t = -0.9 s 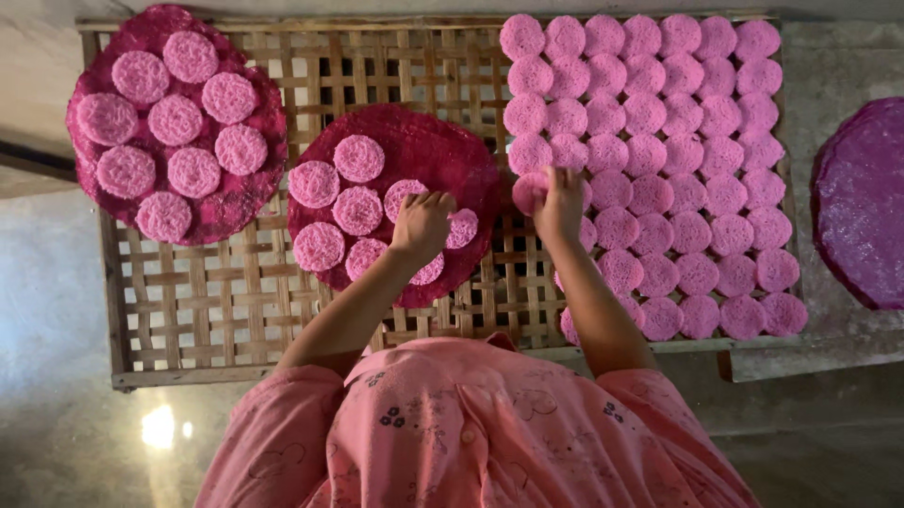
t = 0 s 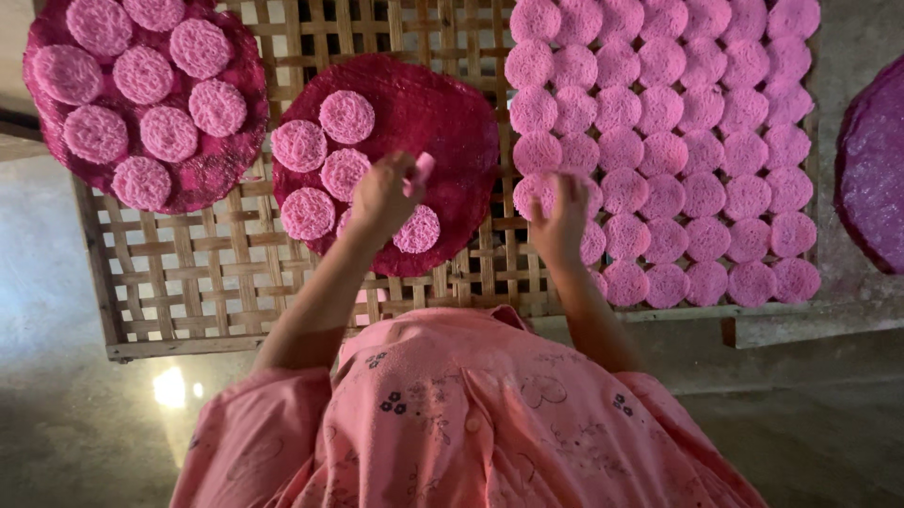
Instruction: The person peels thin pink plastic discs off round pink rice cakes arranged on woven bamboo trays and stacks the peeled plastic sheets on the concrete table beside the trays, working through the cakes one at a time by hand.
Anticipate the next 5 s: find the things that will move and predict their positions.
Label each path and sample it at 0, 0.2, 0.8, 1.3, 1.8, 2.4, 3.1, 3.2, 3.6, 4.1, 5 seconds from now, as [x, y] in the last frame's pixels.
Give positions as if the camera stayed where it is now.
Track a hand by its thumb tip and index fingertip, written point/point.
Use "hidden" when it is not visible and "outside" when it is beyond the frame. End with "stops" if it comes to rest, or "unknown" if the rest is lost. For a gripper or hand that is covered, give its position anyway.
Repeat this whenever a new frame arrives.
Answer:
round pink rice cake: [420, 172] [490, 248] [541, 241] [526, 241] stops
round pink rice cake: [415, 229] [415, 229] [420, 229] [524, 302] [530, 294] [521, 282] stops
round pink rice cake: [355, 227] [355, 227] [355, 227] [363, 229] [375, 230] [444, 240] [445, 180] [441, 173] [471, 136] [497, 1] outside
round pink rice cake: [308, 213] [308, 213] [308, 213] [308, 213] [308, 213] [308, 213] [323, 202] [323, 202] [326, 208] [325, 222] [415, 80]
left hand: [419, 176]/[409, 179] [462, 255]/[460, 231] [408, 236]/[406, 225] [383, 251]/[365, 210] [375, 223]/[363, 206] [407, 261]/[395, 237] [345, 177]/[322, 156] [344, 181]/[322, 158] [347, 200]/[343, 184] [341, 217]/[328, 201] [370, 153]/[338, 124]
right hand: [528, 193]/[541, 175] [497, 241]/[490, 231] [546, 239]/[559, 219] [541, 300]/[540, 287] [557, 278]/[567, 265] [458, 235]/[452, 222] [452, 178]/[453, 162] [449, 171]/[450, 155] [486, 136]/[490, 119] outside [431, 73]/[425, 50]

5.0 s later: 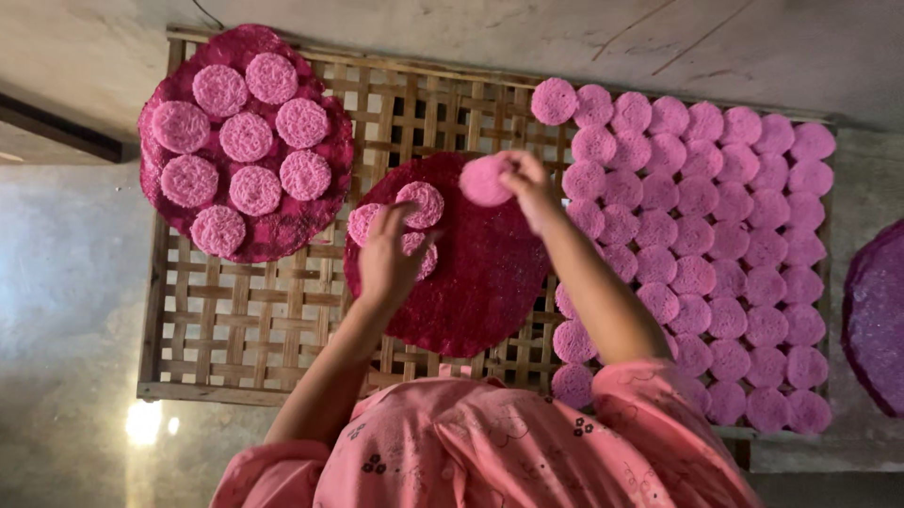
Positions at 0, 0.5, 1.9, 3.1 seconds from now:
round pink rice cake: [486, 179] [547, 142] [555, 146] [555, 146]
round pink rice cake: [370, 224] [375, 225] [546, 181] [546, 181]
round pink rice cake: [418, 205] [418, 205] [415, 229] [544, 219]
round pink rice cake: [415, 255] [415, 255] [415, 255] [493, 266]
round dark pink plastic sheet: [449, 254] [449, 254] [409, 296] [404, 277]
left hand: [437, 236]/[414, 207] [368, 254]/[349, 231] [347, 260]/[350, 231] [342, 278]/[350, 264]
right hand: [498, 174]/[496, 154] [532, 138]/[541, 111] [417, 226]/[415, 221] [505, 257]/[510, 244]

